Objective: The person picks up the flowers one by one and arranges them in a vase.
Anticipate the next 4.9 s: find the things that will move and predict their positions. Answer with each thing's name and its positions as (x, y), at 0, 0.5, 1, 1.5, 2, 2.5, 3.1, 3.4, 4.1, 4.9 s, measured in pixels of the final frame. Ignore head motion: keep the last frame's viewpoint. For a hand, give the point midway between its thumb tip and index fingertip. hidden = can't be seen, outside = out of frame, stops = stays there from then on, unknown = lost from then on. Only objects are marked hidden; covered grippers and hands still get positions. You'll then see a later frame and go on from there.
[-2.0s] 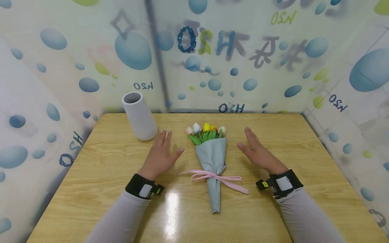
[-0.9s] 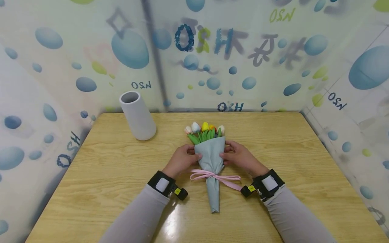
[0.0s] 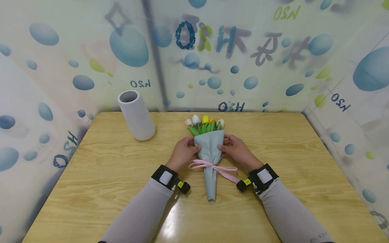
left hand: (194, 142) (194, 142) (191, 141) (193, 146) (197, 158) (198, 159) (199, 161) (199, 160) stops
right hand: (217, 141) (218, 140) (222, 137) (214, 146) (211, 170) (213, 173) (213, 171) (214, 169) (216, 170) (221, 171)

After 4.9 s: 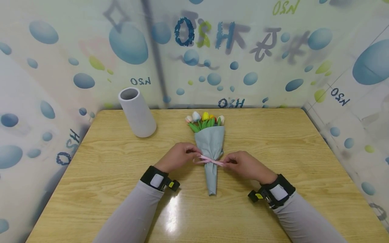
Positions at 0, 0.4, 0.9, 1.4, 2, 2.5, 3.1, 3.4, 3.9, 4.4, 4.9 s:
right hand: (221, 166) (225, 168) (231, 169) (235, 171) (235, 171) (223, 173) (215, 170) (217, 169) (223, 172) (225, 176) (223, 177)

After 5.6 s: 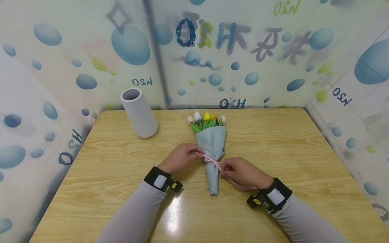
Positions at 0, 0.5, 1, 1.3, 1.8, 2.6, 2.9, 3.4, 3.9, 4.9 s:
left hand: (200, 156) (195, 154) (180, 154) (177, 153) (176, 153) (198, 162) (196, 162) (192, 159) (182, 155) (165, 153)
right hand: (218, 174) (219, 175) (219, 174) (219, 174) (219, 174) (218, 174) (219, 174) (223, 174) (233, 168) (247, 158)

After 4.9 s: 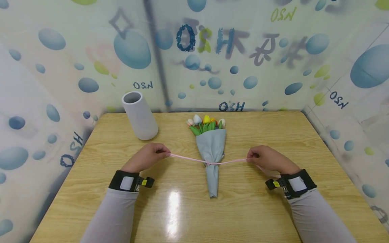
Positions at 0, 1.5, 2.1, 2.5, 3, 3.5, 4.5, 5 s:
left hand: (165, 155) (208, 166) (206, 166) (209, 167) (207, 168) (199, 171) (206, 168) (209, 166)
right hand: (246, 160) (213, 163) (212, 166) (214, 167) (213, 166) (217, 166) (213, 167) (212, 167)

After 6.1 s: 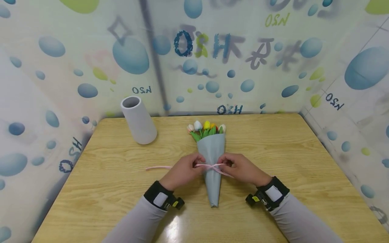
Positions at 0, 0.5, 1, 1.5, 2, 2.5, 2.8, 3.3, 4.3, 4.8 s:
pink ribbon: (212, 167) (212, 168) (211, 170) (199, 176) (199, 175) (192, 177) stops
left hand: (203, 167) (183, 165) (157, 167) (135, 175) (131, 174) (149, 152) (173, 151) (197, 158) (198, 156) (199, 154)
right hand: (216, 167) (230, 161) (242, 159) (264, 165) (272, 164) (258, 144) (240, 144) (223, 150) (215, 157) (210, 159)

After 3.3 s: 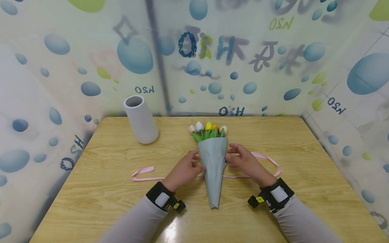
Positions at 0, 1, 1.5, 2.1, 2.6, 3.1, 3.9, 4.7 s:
bunch of colorful tulips: (208, 132) (209, 131) (212, 130) (215, 127) (216, 119) (219, 113) (207, 127) (206, 127)
light blue wrapping paper: (214, 163) (212, 162) (212, 161) (214, 161) (216, 158) (215, 155) (202, 157) (205, 151)
left hand: (199, 159) (199, 157) (201, 154) (202, 154) (203, 154) (198, 151) (185, 151) (204, 162)
right hand: (224, 151) (216, 158) (212, 160) (212, 160) (213, 159) (217, 156) (210, 157) (214, 146)

